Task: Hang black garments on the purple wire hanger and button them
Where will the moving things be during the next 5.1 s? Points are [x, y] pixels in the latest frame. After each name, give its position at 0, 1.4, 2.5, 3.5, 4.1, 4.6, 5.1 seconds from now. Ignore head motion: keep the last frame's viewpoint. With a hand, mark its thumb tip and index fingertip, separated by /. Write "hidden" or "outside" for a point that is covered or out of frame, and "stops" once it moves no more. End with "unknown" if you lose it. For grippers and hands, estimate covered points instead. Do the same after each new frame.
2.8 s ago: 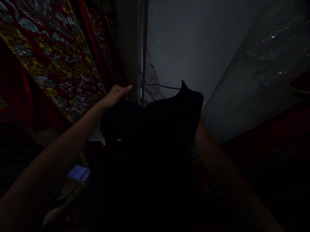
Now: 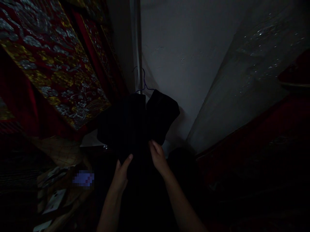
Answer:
black short-sleeved shirt: [139, 142] [140, 143] [145, 145] [140, 145] [144, 164] [151, 150] [146, 147]
left hand: [131, 153]/[127, 150] [126, 153]/[120, 150] [145, 130]/[146, 122] [109, 136]/[111, 139] [139, 135]/[141, 135] [138, 155]/[140, 149] [115, 136]/[118, 134]
right hand: [150, 142]/[148, 148] [152, 147]/[152, 149] [149, 104]/[148, 108] [148, 140]/[149, 142] [141, 144]/[140, 139] [154, 109]/[149, 108] [164, 111]/[166, 116]

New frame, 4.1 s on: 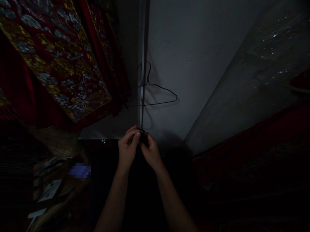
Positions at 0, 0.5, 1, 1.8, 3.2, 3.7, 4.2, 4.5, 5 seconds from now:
black short-sleeved shirt: [141, 161] [150, 147] [144, 144] [139, 139] [147, 135] [161, 133] [137, 161] [135, 140] [146, 132]
purple wire hanger: [147, 92] [147, 92] [153, 92] [152, 93] [147, 88] [146, 78] [115, 119] [113, 97] [143, 85]
left hand: [138, 132]/[140, 132] [136, 152]/[138, 145] [114, 131]/[117, 129] [130, 100]/[132, 93] [109, 106]/[111, 104] [125, 86]/[135, 89] [114, 121]/[112, 130] [108, 95]/[105, 94] [134, 132]/[140, 120]
right hand: [140, 141]/[139, 136] [156, 107]/[150, 106] [165, 109]/[167, 115] [161, 117]/[157, 119] [191, 99]/[178, 103] [194, 113]/[183, 111] [160, 121]/[156, 116] [167, 99]/[163, 104] [186, 97]/[181, 98]

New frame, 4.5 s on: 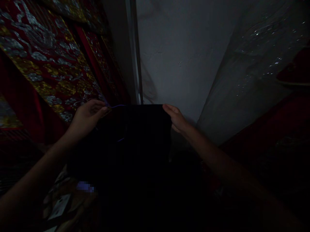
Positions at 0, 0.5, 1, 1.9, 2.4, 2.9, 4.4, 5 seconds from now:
black short-sleeved shirt: [136, 148] [147, 139] [147, 141] [144, 143] [143, 145] [143, 145] [140, 161] [137, 172]
purple wire hanger: [111, 110] [138, 96] stops
left hand: [107, 108]/[104, 107] [135, 140]/[140, 128] [147, 149]/[147, 151] [142, 120]/[132, 118] [141, 111]/[133, 110] [138, 113]/[131, 109] unknown
right hand: [162, 106]/[159, 110] [181, 101]/[177, 103] [180, 108]/[182, 106] [152, 155]/[156, 158] [155, 129]/[154, 119] [140, 111]/[143, 115] [162, 143]/[162, 141] [132, 158]/[131, 152]

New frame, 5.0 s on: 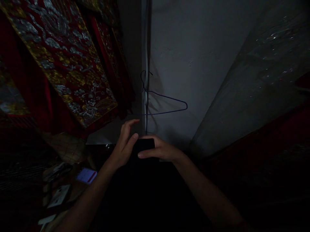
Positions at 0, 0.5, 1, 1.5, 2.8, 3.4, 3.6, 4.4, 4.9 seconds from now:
black short-sleeved shirt: [143, 168] [152, 154] [145, 144] [147, 140] [149, 143] [157, 148] [149, 155] [144, 135] [146, 138]
purple wire hanger: [147, 100] [147, 100] [148, 98] [147, 96] [143, 93] [133, 103] [141, 126] [151, 94] [151, 94]
left hand: [137, 135]/[142, 127] [139, 153]/[139, 156] [115, 127]/[115, 126] [117, 112]/[124, 105] [122, 98]/[125, 96] [129, 102]/[127, 106] [142, 125]/[143, 125] [129, 140]/[127, 136] [144, 151]/[137, 147]
right hand: [140, 153]/[137, 147] [155, 113]/[151, 111] [164, 111]/[169, 115] [175, 107]/[175, 99] [169, 108]/[170, 108] [177, 113]/[163, 122] [150, 136]/[149, 118] [166, 114]/[169, 96] [154, 147]/[154, 154]

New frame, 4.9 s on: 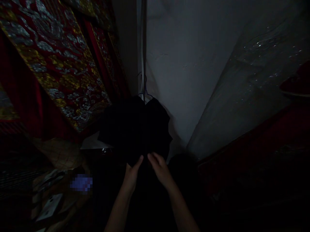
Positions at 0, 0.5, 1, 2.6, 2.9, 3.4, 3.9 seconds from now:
black short-sleeved shirt: [143, 142] [139, 146] [143, 148] [138, 149] [144, 158] [148, 174] [144, 153]
left hand: [141, 155]/[134, 150] [129, 162]/[122, 158] [147, 162]/[147, 164] [100, 129]/[101, 134] [123, 139]/[124, 139] [143, 146]/[146, 142] [130, 151]/[130, 146]
right hand: [151, 151]/[151, 158] [146, 160]/[148, 169] [152, 122]/[151, 127] [146, 148]/[146, 156] [155, 146]/[156, 155] [143, 156]/[141, 154] [153, 112]/[153, 116]

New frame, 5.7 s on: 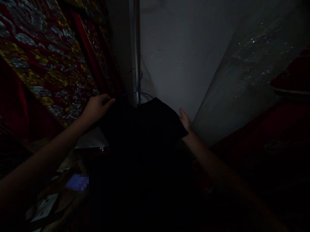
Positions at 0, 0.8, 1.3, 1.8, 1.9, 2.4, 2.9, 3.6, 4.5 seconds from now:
black short-sleeved shirt: [144, 143] [134, 164] [140, 131] [142, 139] [141, 140] [143, 141] stops
purple wire hanger: [139, 97] [133, 128] [134, 89] [137, 95] stops
left hand: [116, 100]/[114, 102] [136, 137]/[136, 138] [109, 101]/[111, 96] [137, 143]/[139, 139] [138, 145]/[139, 141] [140, 150]/[143, 151] [146, 147]/[141, 144] [142, 106]/[133, 104] [146, 135]/[140, 133]
right hand: [176, 105]/[167, 116] [155, 132]/[151, 127] [171, 87]/[165, 89] [177, 103]/[172, 102] [177, 104]/[173, 103] [148, 154]/[149, 145] [147, 150]/[146, 153] [148, 146]/[148, 147] [165, 89]/[161, 93]

